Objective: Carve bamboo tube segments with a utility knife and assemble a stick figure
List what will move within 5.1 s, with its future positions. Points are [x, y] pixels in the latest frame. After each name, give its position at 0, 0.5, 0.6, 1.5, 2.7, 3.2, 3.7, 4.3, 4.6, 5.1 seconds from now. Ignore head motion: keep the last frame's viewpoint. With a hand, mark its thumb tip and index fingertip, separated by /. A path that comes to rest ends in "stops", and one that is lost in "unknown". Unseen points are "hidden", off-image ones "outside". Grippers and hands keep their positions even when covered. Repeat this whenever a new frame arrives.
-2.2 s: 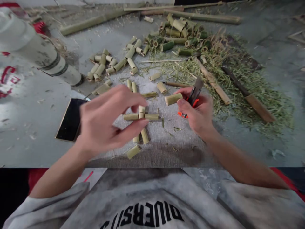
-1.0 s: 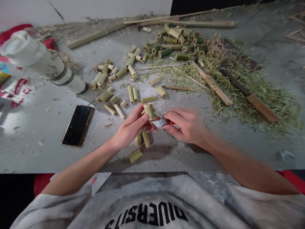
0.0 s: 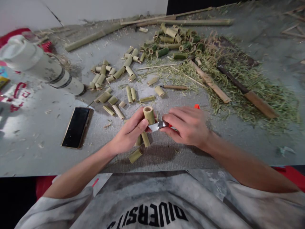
short green bamboo tube segment: [149, 116] [149, 119] [146, 115] [152, 121] [151, 118] [151, 116] [149, 115] [152, 118] [152, 119] [140, 109]
orange utility knife: [168, 123] [200, 94] [187, 106] [174, 120] [186, 105] [171, 122] [178, 113] [188, 104] [174, 119] [182, 106]
left hand: [146, 120]/[154, 120] [148, 122]/[155, 129] [145, 118]/[153, 124] [151, 126]/[154, 132] [149, 119]/[153, 126] [147, 119]/[154, 125] [147, 117]/[150, 126] [149, 120]/[155, 125] [150, 121]/[151, 130] [139, 109]/[146, 113]
right hand: [157, 129]/[164, 123] [189, 95]/[187, 98] [176, 108]/[177, 108] [164, 122]/[169, 117] [173, 109]/[177, 108] [159, 129]/[165, 124] [167, 115]/[171, 114] [177, 102]/[176, 104] [163, 125]/[167, 121] [171, 106]/[172, 106]

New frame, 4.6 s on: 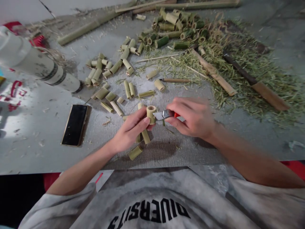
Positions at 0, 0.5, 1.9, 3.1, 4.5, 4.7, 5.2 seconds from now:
short green bamboo tube segment: [152, 114] [138, 104] [154, 104] stops
orange utility knife: [175, 114] [184, 100] [184, 97] [173, 104] [174, 106] stops
left hand: [149, 117]/[150, 126] [137, 105]/[145, 108] [151, 106]/[155, 101] [154, 102]/[155, 107] [153, 100]/[153, 105] stops
right hand: [163, 121]/[168, 117] [171, 100]/[173, 101] [174, 94]/[172, 97] [164, 105]/[167, 106] [167, 106]/[165, 106] [167, 106]/[165, 106] [168, 107]/[165, 108]

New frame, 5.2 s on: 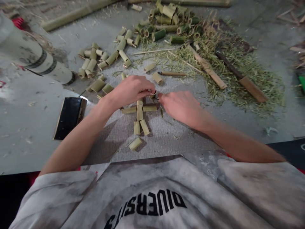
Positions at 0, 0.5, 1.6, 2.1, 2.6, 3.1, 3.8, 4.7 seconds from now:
orange utility knife: [171, 101] [172, 100] [173, 98] [174, 98] [172, 95] stops
right hand: [166, 100]/[163, 101] [165, 99]/[163, 100] [165, 97]/[161, 97] [167, 98]/[162, 99] [162, 94]/[161, 95] [160, 96]/[159, 94] [164, 95]/[161, 97] [161, 96]/[164, 96]

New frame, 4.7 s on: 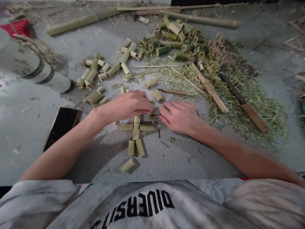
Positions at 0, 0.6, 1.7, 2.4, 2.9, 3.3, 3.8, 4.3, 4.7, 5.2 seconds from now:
short green bamboo tube segment: [152, 114] [150, 114] [151, 108] [149, 105] [155, 114] [156, 114] [152, 113] [152, 113] [153, 113] [148, 114]
orange utility knife: [171, 113] [171, 114] [171, 112] [169, 116] [168, 114] [168, 116] [168, 116] [167, 117] [167, 118] [171, 114]
left hand: [150, 112]/[150, 116] [149, 111]/[149, 115] [151, 102]/[149, 103] [149, 104]/[147, 100] [153, 120]/[160, 112] [164, 127]/[160, 118] [162, 118]/[155, 117] [165, 121]/[159, 116] [163, 121]/[159, 116] [163, 118]/[149, 121]
right hand: [159, 114]/[162, 113] [161, 115]/[162, 115] [166, 109]/[165, 114] [166, 123]/[159, 114] [162, 119]/[158, 110] [163, 119]/[161, 113] [161, 119]/[160, 111] [163, 118]/[160, 113] stops

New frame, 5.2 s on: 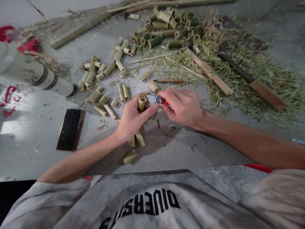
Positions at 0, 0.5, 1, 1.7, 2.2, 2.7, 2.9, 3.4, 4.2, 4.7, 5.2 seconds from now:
short green bamboo tube segment: [142, 104] [147, 106] [144, 103] [133, 106] [128, 108] [124, 111] [123, 110] [115, 108] [135, 94] [135, 109] [133, 109]
orange utility knife: [166, 101] [163, 109] [168, 101] [163, 89] [155, 105] [153, 111] [152, 109] [151, 112] [161, 97] [151, 112] [151, 114]
left hand: [158, 105]/[145, 110] [163, 113]/[152, 110] [158, 103]/[147, 108] [138, 110]/[126, 107] [130, 106]/[131, 102] [135, 117]/[131, 106] [134, 118]/[132, 105] [128, 118]/[124, 102] [155, 107]/[142, 92] [151, 122]/[143, 108] [152, 119]/[142, 111]
right hand: [158, 104]/[157, 97] [158, 110]/[156, 106] [159, 102]/[157, 94] [152, 91]/[155, 92] [148, 107]/[148, 103] [147, 112]/[147, 110] [146, 112]/[146, 109] [143, 116]/[140, 105] [155, 102]/[152, 94] [150, 114]/[149, 111] [149, 114]/[151, 112]

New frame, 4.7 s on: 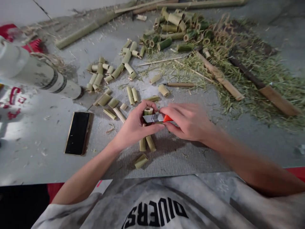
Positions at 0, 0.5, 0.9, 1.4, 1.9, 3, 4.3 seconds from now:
orange utility knife: [164, 118] [164, 120] [164, 118] [164, 119] [170, 115] [166, 118] [164, 122]
left hand: [166, 129]/[156, 113] [168, 127]/[156, 117] [170, 127]/[153, 119] [167, 124]/[153, 117] [166, 122]/[148, 123] [168, 128]/[150, 122] [166, 127]/[155, 112]
right hand: [164, 120]/[162, 116] [163, 120]/[163, 117] [163, 120]/[162, 116] [162, 121]/[162, 114] [166, 119]/[164, 107] [164, 122]/[162, 112] [164, 122]/[163, 118]

